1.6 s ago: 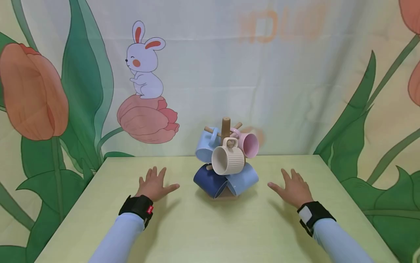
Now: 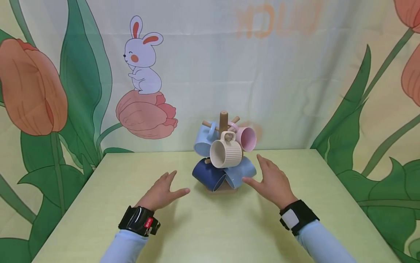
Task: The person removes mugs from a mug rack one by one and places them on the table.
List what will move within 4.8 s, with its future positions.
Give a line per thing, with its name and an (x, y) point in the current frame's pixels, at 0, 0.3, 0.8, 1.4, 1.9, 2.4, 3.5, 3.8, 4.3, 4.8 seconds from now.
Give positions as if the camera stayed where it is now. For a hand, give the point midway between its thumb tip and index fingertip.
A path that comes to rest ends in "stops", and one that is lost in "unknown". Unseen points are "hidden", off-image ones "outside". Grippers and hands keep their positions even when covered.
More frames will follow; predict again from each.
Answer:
cream ribbed mug: (226, 153) (226, 153) (226, 153) (226, 153) (224, 153) (223, 153) (228, 155) (239, 159) (242, 173) (236, 187)
right hand: (242, 163) (239, 167) (235, 166) (221, 158) (217, 155) (217, 154) (222, 156) (231, 158) (234, 170) (228, 180)

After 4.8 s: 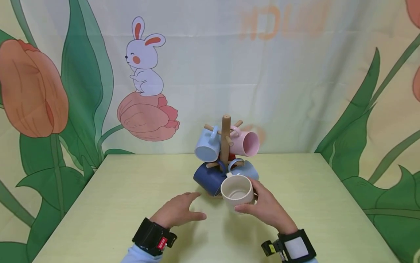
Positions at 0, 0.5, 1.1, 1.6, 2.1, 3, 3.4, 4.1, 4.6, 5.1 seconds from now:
cream ribbed mug: (238, 192) (230, 207) (228, 224) (227, 225) (229, 220) (222, 210) (213, 206) (187, 194) (172, 188) (160, 182)
left hand: (200, 197) (208, 191) (210, 213) (206, 218) (209, 218) (205, 208) (198, 205) (177, 195) (164, 189) (155, 184)
right hand: (229, 185) (223, 199) (221, 211) (222, 210) (228, 203) (232, 196) (248, 194) (253, 197) stops

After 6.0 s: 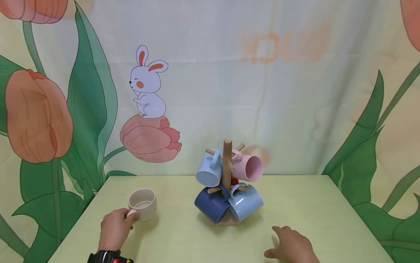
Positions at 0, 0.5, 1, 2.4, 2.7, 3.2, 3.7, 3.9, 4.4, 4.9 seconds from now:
cream ribbed mug: (142, 205) (141, 199) (142, 195) (138, 200) stops
left hand: (140, 205) (138, 201) (141, 197) (143, 192) (146, 189) (157, 185) (168, 182) (172, 180) (182, 172) (192, 161)
right hand: (257, 230) (258, 229) (258, 229) (255, 229) (255, 226) (255, 224) (253, 215) (251, 212) (245, 201) (237, 187)

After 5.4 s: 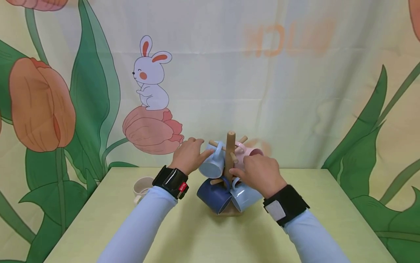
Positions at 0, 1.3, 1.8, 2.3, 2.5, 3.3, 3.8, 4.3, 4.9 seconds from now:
right hand: (233, 171) (227, 161) (228, 161) (227, 161) (228, 160) (233, 159) (234, 154) stops

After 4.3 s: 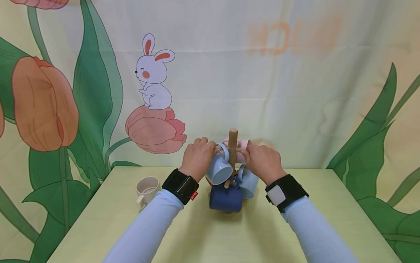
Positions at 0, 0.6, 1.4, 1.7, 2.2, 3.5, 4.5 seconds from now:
left hand: (211, 148) (211, 149) (211, 151) (212, 151) (212, 152) (217, 154) (212, 133)
right hand: (236, 149) (237, 152) (236, 149) (235, 147) (235, 147) (239, 141) (217, 161)

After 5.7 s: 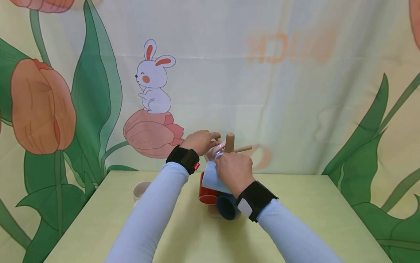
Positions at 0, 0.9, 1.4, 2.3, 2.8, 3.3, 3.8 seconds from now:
left hand: (214, 140) (211, 140) (209, 142) (207, 146) (206, 147) stops
right hand: (217, 163) (220, 162) (222, 162) (229, 161) (230, 157) (231, 154) (231, 152)

